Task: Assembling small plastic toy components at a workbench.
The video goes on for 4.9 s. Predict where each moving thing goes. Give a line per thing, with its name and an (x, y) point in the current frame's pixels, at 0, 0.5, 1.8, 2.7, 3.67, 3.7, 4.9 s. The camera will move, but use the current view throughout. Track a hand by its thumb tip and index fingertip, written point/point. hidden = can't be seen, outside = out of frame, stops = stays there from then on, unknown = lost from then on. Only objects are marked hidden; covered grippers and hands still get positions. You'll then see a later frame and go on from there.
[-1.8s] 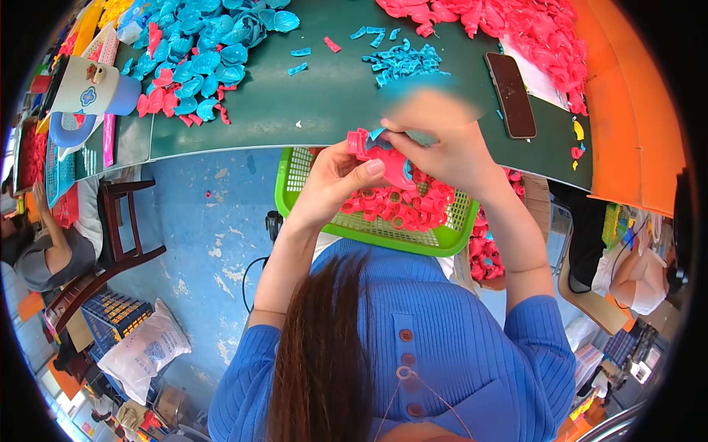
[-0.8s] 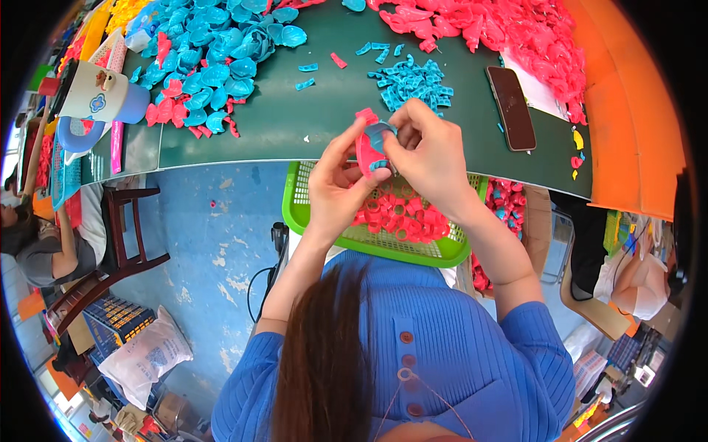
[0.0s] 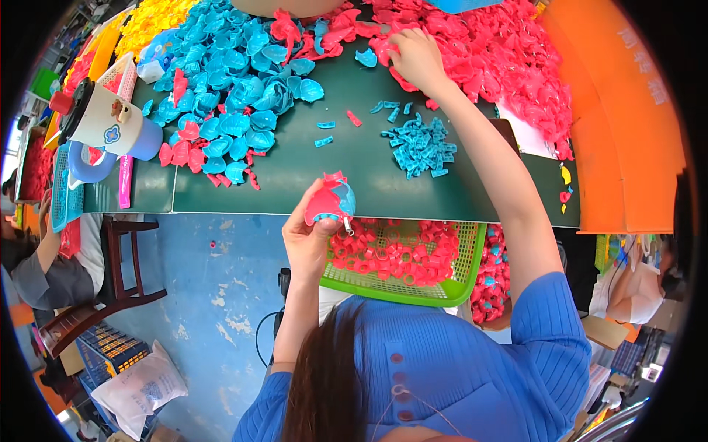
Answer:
pink toy shell half with metal pin: (325, 202) (322, 200) (232, 209) (358, 212) (371, 194) (371, 194) (379, 210)
blue oval toy belly piece: (345, 199) (341, 196) (251, 197) hidden hidden hidden (384, 200)
pink toy shell half: hidden (380, 56) (350, 172) (382, 213) (389, 191) (390, 191) (401, 201)
left hand: (332, 222)/(316, 182) (330, 217)/(315, 181) (233, 218)/(228, 188) (359, 221)/(371, 198) (384, 219)/(372, 182) (384, 218)/(371, 182) (394, 233)/(368, 181)
right hand: (391, 54)/(392, 43) (384, 63)/(375, 49) (338, 184)/(338, 152) (393, 243)/(377, 198) (394, 217)/(389, 175) (394, 218)/(389, 176) (399, 240)/(398, 179)

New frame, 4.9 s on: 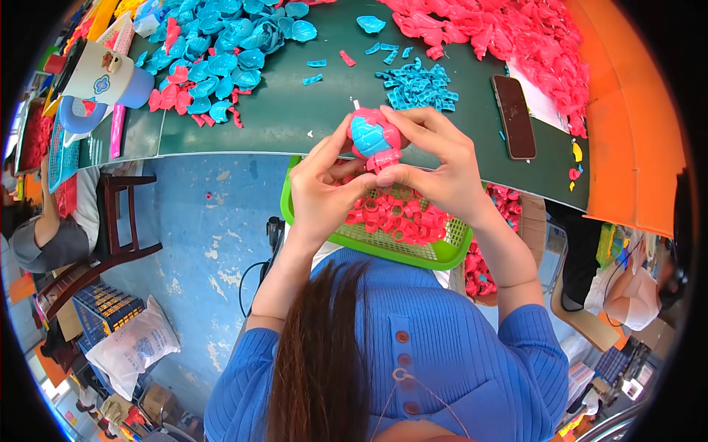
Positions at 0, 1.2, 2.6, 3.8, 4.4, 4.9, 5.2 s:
pink toy shell half with metal pin: (363, 146) (382, 174) (383, 172) hidden hidden hidden hidden
blue oval toy belly piece: (370, 136) (379, 162) (375, 163) hidden hidden hidden hidden
pink toy shell half with metal pin: hidden hidden hidden hidden hidden (567, 125) (439, 159)
left hand: (381, 175)/(355, 116) (388, 197)/(371, 136) (386, 188)/(366, 141) (456, 205)/(463, 194) (430, 196)/(436, 185) (414, 175)/(423, 165) (409, 155)/(422, 132)
right hand: (384, 181)/(385, 111) (394, 197)/(404, 146) (425, 170)/(428, 146) (486, 212)/(492, 215) (579, 103)/(577, 114) (577, 122)/(569, 126) (460, 137)/(453, 145)

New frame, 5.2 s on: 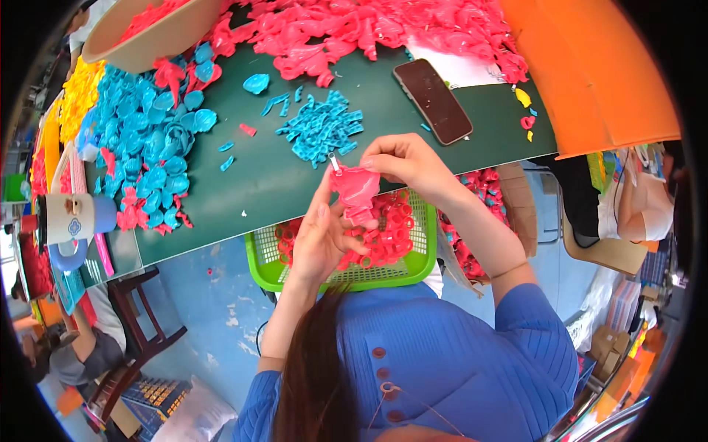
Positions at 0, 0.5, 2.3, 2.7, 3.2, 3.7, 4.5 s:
pink toy shell half with metal pin: (355, 191) (307, 210) (312, 219) (248, 214) (212, 225) (252, 181) (287, 181)
small blue toy teeth piece: hidden hidden (310, 196) (249, 192) (219, 208) (252, 201) (318, 188)
blue oval toy belly piece: hidden hidden hidden hidden (220, 116) (268, 145) (276, 151)
left hand: (320, 205)/(334, 169) (284, 215)/(293, 180) (301, 205)/(307, 181) (242, 249)/(235, 190) (200, 251)/(202, 206) (230, 203)/(246, 158) (231, 180)/(277, 159)
right hand: (366, 161)/(365, 170) (356, 161)/(353, 149) (333, 226)/(327, 202) (272, 226)/(257, 196) (221, 106)/(212, 107) (277, 132)/(267, 120) (304, 147)/(301, 138)

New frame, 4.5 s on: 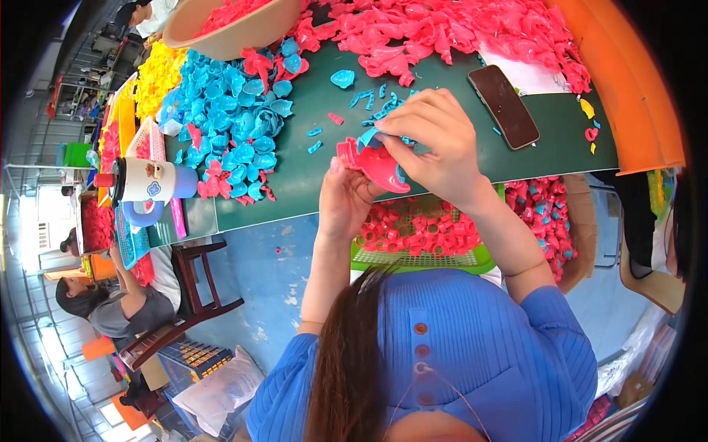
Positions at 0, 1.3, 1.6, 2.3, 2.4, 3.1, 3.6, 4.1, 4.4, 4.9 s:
pink toy shell half with metal pin: (374, 165) (378, 164) (380, 161) (356, 172) (346, 171) (303, 186) (278, 203) (272, 194) (284, 188) (312, 172)
small blue toy teeth piece: (400, 175) (404, 174) (405, 171) (375, 182) (364, 180) (319, 192) (285, 209) (272, 203) (281, 195) (314, 175)
blue oval toy belly piece: (368, 137) (368, 143) (374, 138) (354, 154) (346, 154) (304, 171) (285, 189) (286, 185) (303, 182) hidden
pink toy shell half: hidden hidden hidden hidden hidden hidden (297, 66) (347, 168) (343, 169) (328, 164)
left hand: (324, 158)/(367, 145) (330, 161)/(370, 147) (366, 171)/(378, 145) (352, 176)/(341, 148) (339, 175)/(318, 146) (331, 184)/(273, 166) (296, 202)/(261, 188) (275, 202)/(271, 179) (280, 200)/(290, 171) (305, 184)/(326, 161)
right hand: (392, 136)/(390, 127) (390, 138)/(388, 135) (395, 137)/(397, 133) (366, 155)/(370, 150) (355, 154)/(362, 151) (306, 169)/(326, 168) (307, 61)/(304, 56) (352, 144)/(357, 140) (355, 180)/(340, 158) (345, 183)/(325, 141)

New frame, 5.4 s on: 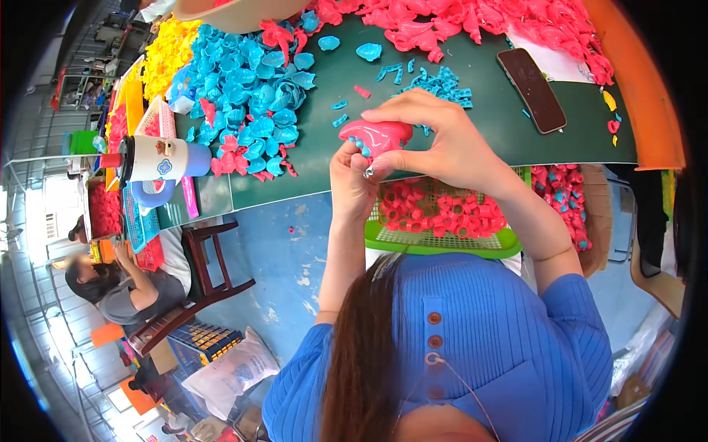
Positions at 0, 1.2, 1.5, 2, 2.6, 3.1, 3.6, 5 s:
pink toy shell half with metal pin: (356, 139) (395, 89) (417, 87) (420, 108) (442, 128) (390, 144) (406, 143) (428, 126)
small blue toy teeth piece: (361, 146) (380, 75) (395, 83) hidden hidden hidden hidden hidden
blue oval toy belly piece: hidden (436, 80) (458, 76) (433, 94) (441, 107) (383, 131) (398, 129) (417, 113)
pink toy shell half: (381, 135) (401, 64) (423, 62) (426, 72) (448, 92) (394, 121) (409, 120) (426, 102)
left hand: (350, 157)/(369, 135) (377, 94)/(371, 51) (402, 99)/(385, 61) (424, 120)/(403, 64) (447, 145)/(414, 82) (380, 151)/(365, 121) (398, 150)/(385, 119) (412, 135)/(397, 106)
right hand: (385, 166)/(369, 119) (411, 120)/(396, 47) (426, 124)/(418, 39) (433, 140)/(432, 58) (463, 147)/(460, 92) (467, 225)/(465, 219) (458, 231)/(452, 212) (484, 111)/(458, 97)

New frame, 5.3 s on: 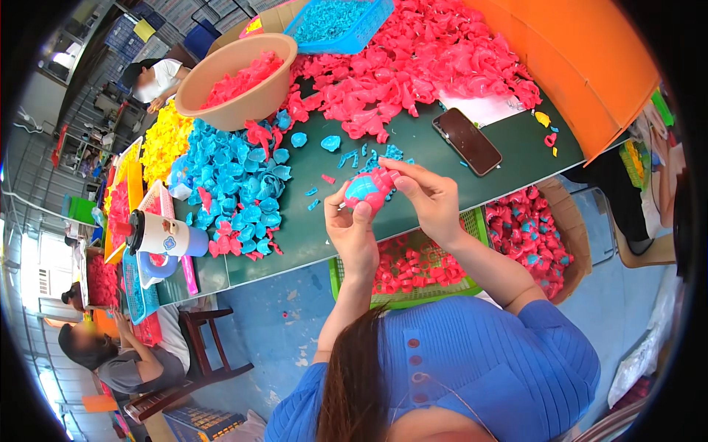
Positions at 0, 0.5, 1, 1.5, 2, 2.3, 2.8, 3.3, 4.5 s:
pink toy shell half with metal pin: (371, 197) (369, 198) (380, 205) (513, 208) hidden hidden hidden hidden hidden
pink toy shell half: (367, 178) (366, 179) (377, 185) (517, 200) hidden hidden hidden hidden hidden
pink toy shell half: hidden hidden hidden hidden hidden (455, 93) (404, 193) (396, 199) (360, 217)
small metal pin: hidden hidden hidden hidden hidden hidden hidden (446, 155) (377, 198)
left hand: (361, 205)/(348, 187) (365, 206)/(347, 191) (372, 212)/(360, 198) (447, 225)/(454, 216) (449, 238)/(457, 232) (420, 243)/(427, 234) (412, 194)/(402, 171) (404, 203)/(395, 175) (361, 220)/(362, 202)
right hand: (397, 183)/(386, 167) (399, 183)/(395, 166) (394, 192)/(389, 181) (514, 203)/(516, 189) (512, 120)/(516, 126) (467, 99)/(471, 100) (466, 148)/(463, 143) (461, 154)/(454, 143) (411, 165)/(407, 157)

